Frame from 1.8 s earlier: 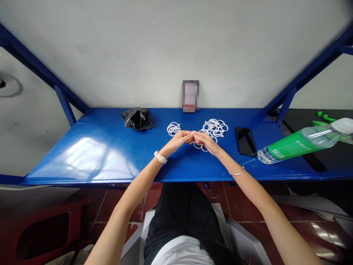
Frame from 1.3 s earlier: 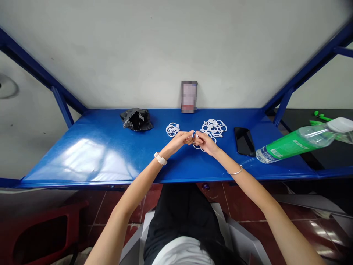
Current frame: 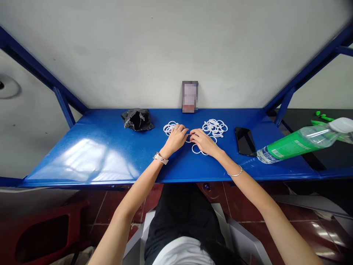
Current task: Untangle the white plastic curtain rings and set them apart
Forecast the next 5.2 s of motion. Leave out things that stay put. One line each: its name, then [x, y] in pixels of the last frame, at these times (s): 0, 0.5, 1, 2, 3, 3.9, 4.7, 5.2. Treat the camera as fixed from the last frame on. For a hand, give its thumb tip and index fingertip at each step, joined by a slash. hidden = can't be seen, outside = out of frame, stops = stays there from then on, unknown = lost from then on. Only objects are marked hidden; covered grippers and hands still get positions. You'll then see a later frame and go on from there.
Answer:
white plastic curtain ring: [189, 138] [188, 139] [189, 139] [193, 141] [182, 130] hidden hidden hidden
left hand: [187, 134]/[189, 131] [188, 134]/[189, 137] [194, 133]/[190, 136] [199, 135]/[186, 143] [184, 128]/[183, 135] [195, 133]/[192, 137] [199, 131]/[189, 143] [193, 127]/[188, 138]
right hand: [192, 139]/[190, 143] [190, 140]/[189, 140] [192, 137]/[192, 137] [193, 135]/[195, 138] [199, 131]/[198, 131] [192, 135]/[194, 135] [194, 133]/[202, 141] [195, 132]/[195, 136]

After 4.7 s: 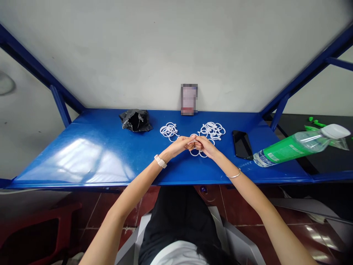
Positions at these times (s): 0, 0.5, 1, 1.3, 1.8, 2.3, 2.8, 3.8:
white plastic curtain ring: [194, 143] [191, 136] [174, 131] hidden hidden hidden hidden hidden
left hand: [197, 134]/[187, 145] [192, 129]/[187, 140] [176, 131]/[177, 133] [189, 138]/[190, 135] [193, 133]/[191, 142] [197, 137]/[188, 146] [195, 133]/[182, 142] [193, 140]/[191, 137]
right hand: [192, 135]/[200, 143] [194, 134]/[193, 138] [196, 140]/[194, 136] [195, 139]/[194, 140] [195, 133]/[194, 141] [194, 134]/[201, 145] [195, 132]/[203, 145] [195, 140]/[197, 141]

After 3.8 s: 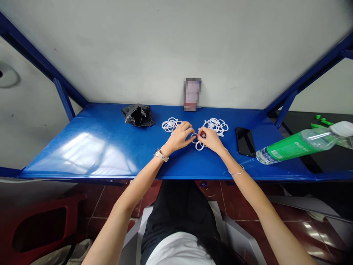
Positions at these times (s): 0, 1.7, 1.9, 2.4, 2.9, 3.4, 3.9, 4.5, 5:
white plastic curtain ring: [195, 138] [198, 138] [197, 137] [184, 126] [172, 124] hidden hidden hidden hidden
white plastic curtain ring: hidden hidden hidden [203, 142] [202, 140] [195, 138] [194, 135] [195, 136] [176, 125]
left hand: [195, 136]/[194, 134] [200, 131]/[187, 140] [198, 128]/[185, 138] [186, 125]/[187, 132] [176, 126]/[177, 127] [195, 135]/[193, 137] [196, 131]/[194, 138] [196, 126]/[187, 139] [181, 129]/[180, 131]
right hand: [197, 136]/[199, 137] [198, 126]/[205, 140] [200, 123]/[203, 140] [201, 130]/[198, 131] [201, 138]/[199, 139] [196, 134]/[195, 135] [197, 132]/[196, 137] [196, 129]/[202, 140] [205, 131]/[200, 129]

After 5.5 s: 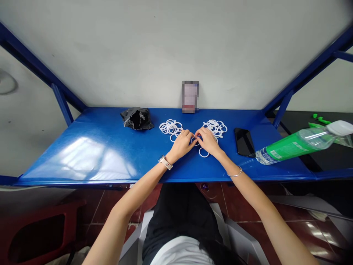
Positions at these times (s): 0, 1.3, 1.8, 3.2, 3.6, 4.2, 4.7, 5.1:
left hand: [195, 139]/[193, 138] [196, 134]/[193, 139] [198, 130]/[186, 141] unknown
right hand: [197, 136]/[196, 137] [194, 134]/[195, 135] [193, 134]/[200, 142] [199, 135]/[194, 131] [198, 133]/[193, 129] [201, 128]/[201, 126] [196, 131]/[196, 134] [195, 131]/[202, 141]

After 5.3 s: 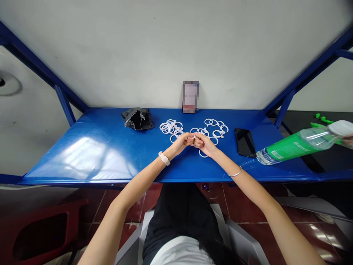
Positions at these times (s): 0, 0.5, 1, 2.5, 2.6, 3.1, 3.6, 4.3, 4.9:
white plastic curtain ring: [194, 140] [191, 132] [172, 124] hidden hidden hidden hidden hidden hidden
white plastic curtain ring: hidden hidden [199, 131] [196, 137] [195, 137] [195, 136] [192, 139] [192, 139] [173, 127]
left hand: [196, 131]/[185, 139] [190, 128]/[189, 136] [178, 129]/[180, 129] [196, 135]/[194, 141] stops
right hand: [193, 131]/[202, 142] [196, 132]/[194, 133] [199, 137]/[196, 134] [195, 131]/[195, 138] [194, 131]/[195, 139] [194, 135]/[194, 140] [193, 132]/[195, 143] [195, 129]/[201, 143] [201, 134]/[200, 128]

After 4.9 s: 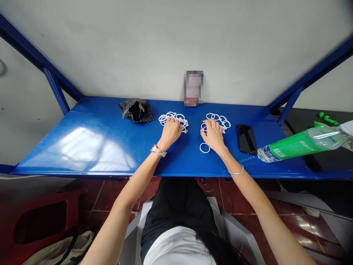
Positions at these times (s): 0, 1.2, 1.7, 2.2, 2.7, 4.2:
white plastic curtain ring: [205, 128] [195, 131] [194, 133] [192, 132] [180, 120] hidden
left hand: [180, 125]/[180, 128] [197, 124]/[195, 129] [197, 125]/[192, 130] [193, 124]/[185, 131] [182, 119]/[178, 124] [194, 132]/[193, 132]
right hand: [202, 129]/[201, 122] [196, 129]/[195, 124] [194, 129]/[197, 135] [196, 125]/[199, 136] [196, 128]/[193, 128] [194, 131]/[191, 129]

